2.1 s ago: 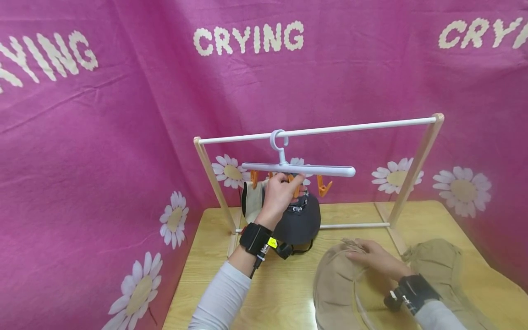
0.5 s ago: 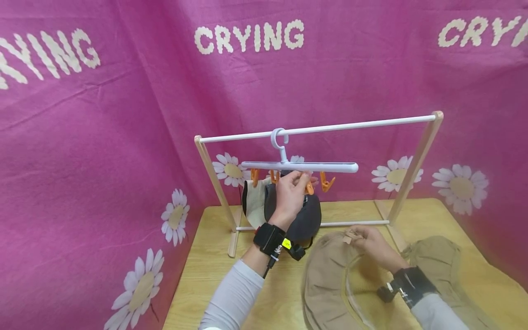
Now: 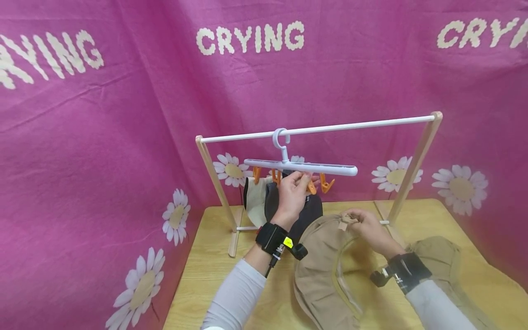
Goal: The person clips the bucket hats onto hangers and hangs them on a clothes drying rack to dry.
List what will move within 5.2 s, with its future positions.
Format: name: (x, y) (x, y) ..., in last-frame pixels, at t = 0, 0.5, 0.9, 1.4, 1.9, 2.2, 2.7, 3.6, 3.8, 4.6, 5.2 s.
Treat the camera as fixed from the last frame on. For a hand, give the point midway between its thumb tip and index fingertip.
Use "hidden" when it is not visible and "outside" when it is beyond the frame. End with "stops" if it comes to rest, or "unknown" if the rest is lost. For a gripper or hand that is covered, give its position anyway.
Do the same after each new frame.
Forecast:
beige bucket hat: (332, 271) (322, 259) (316, 254) (306, 253) (305, 252) (301, 252) (302, 250) (303, 235) (303, 234) (275, 225) (275, 225)
khaki bucket hat: (455, 277) (455, 277) (455, 277) (455, 277) (455, 277) (455, 277) (455, 277) (455, 277) (455, 277) (455, 277) (442, 274)
left hand: (314, 173) (314, 175) (309, 173) (306, 175) (305, 176) (304, 176) (304, 177) (302, 182) (305, 184) (329, 188) (327, 188)
right hand: (344, 219) (335, 208) (331, 203) (323, 201) (319, 192) (315, 191) (317, 189) (328, 194) (334, 199) (401, 223) (436, 237)

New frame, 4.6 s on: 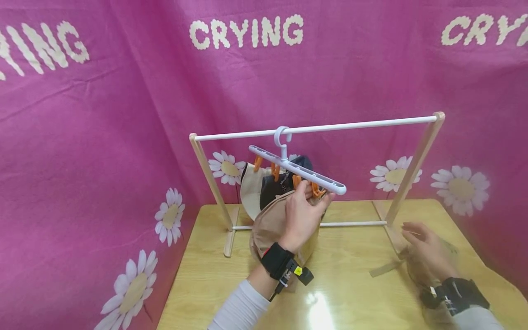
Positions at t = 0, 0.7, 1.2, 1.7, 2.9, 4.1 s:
khaki bucket hat: (454, 275) (440, 277) (437, 276) (428, 281) (401, 279) (357, 265)
right hand: (399, 225) (434, 239) (437, 257) (415, 253) (387, 237) (364, 217)

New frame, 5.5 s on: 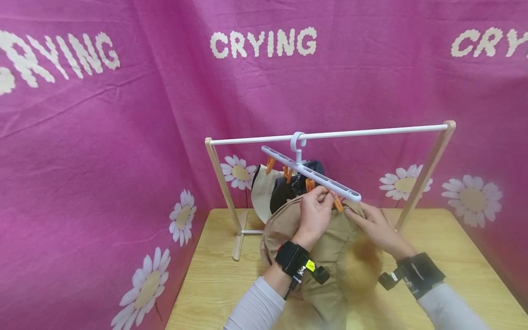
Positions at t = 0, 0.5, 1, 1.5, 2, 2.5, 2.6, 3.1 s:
khaki bucket hat: (342, 258) (343, 257) (340, 255) (336, 253) (354, 247) (370, 238) (371, 237) hidden
lavender hanger with orange clips: (304, 171) (307, 170) (306, 170) (306, 170) (311, 169) (316, 167) stops
left hand: (337, 192) (338, 192) (335, 193) (340, 195) (349, 196) (362, 193) (364, 194) unknown
right hand: (344, 208) (342, 199) (342, 197) (343, 197) (358, 192) (359, 222) (363, 222) unknown

